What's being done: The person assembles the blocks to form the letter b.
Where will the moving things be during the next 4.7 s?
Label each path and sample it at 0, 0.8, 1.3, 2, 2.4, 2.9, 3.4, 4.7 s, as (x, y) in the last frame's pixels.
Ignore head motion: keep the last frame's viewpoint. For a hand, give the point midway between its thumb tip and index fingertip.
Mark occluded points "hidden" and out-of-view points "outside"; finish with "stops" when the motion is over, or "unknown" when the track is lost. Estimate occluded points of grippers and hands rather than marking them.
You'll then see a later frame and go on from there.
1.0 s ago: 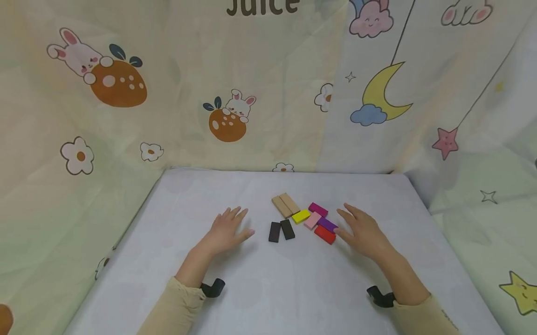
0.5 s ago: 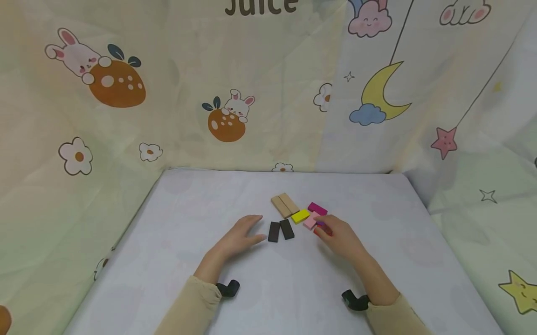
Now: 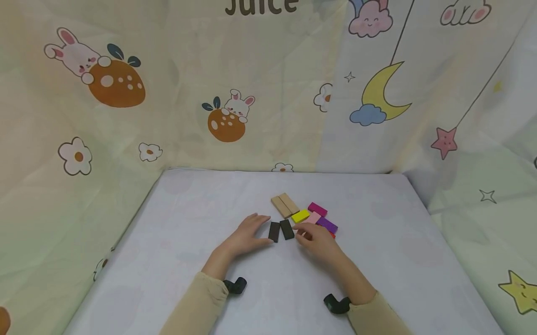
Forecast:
black block: (274, 232) (274, 231) (273, 233) (274, 247) (274, 254) stops
left hand: (273, 230) (274, 232) (274, 234) (274, 249) (274, 256) stops
right hand: (296, 234) (290, 245) (290, 244) (291, 244) (291, 245) (293, 241) (292, 238) (287, 229)

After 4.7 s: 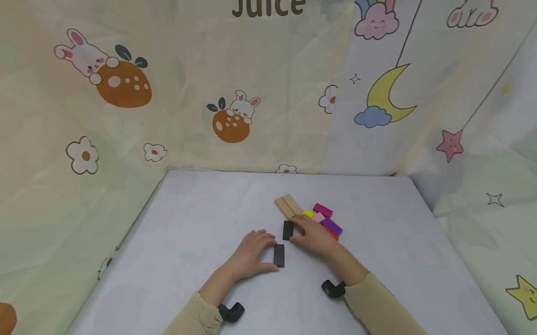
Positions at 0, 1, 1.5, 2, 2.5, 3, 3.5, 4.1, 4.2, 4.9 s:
right hand: (291, 231) (284, 235) (283, 236) (283, 235) (293, 226) (294, 222) (297, 219) (292, 215) (292, 211) (285, 208)

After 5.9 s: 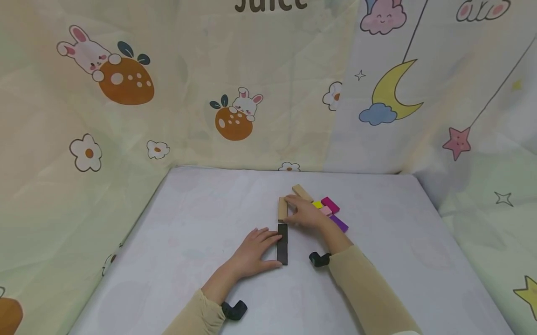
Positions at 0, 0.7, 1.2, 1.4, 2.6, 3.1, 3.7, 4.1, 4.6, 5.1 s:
plain wooden block: (302, 193) (302, 193) (302, 193) (302, 193) (299, 196) (298, 196) (297, 196) (297, 196) (297, 196) (291, 190)
right hand: (285, 209) (285, 212) (286, 213) (285, 213) (309, 201) (307, 198) (303, 195) (299, 195) (300, 196) (294, 190)

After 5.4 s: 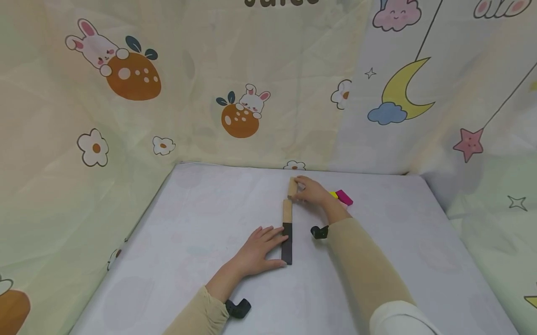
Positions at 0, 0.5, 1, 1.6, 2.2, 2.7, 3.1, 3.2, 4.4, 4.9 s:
red block: hidden hidden hidden hidden hidden hidden (344, 232) (344, 232) (342, 234) (333, 227)
right hand: (295, 188) (291, 189) (292, 189) (292, 189) (304, 194) (335, 221) (346, 235) (345, 237) (345, 236) (336, 229)

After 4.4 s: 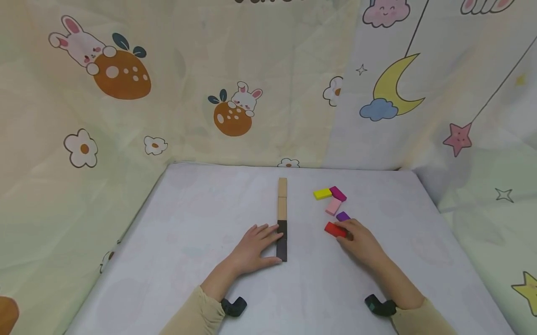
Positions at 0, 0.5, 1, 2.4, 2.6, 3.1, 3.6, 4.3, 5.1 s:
red block: (336, 230) (327, 224) (311, 207) (297, 202) stops
right hand: (338, 232) (330, 225) (314, 209) (299, 202) (299, 203) (298, 203) (298, 204) (303, 204) (347, 219)

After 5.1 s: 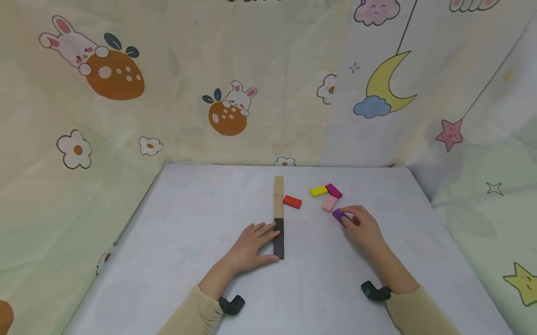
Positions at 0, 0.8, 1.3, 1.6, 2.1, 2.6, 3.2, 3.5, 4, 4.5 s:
purple block: (340, 216) (342, 216) (342, 216) (342, 217) (344, 215) (342, 215) (328, 212) (322, 209) (319, 207) (314, 207)
right hand: (343, 216) (347, 220) (347, 220) (347, 219) (348, 217) (347, 216) (333, 214) (326, 211) (323, 209) (317, 209)

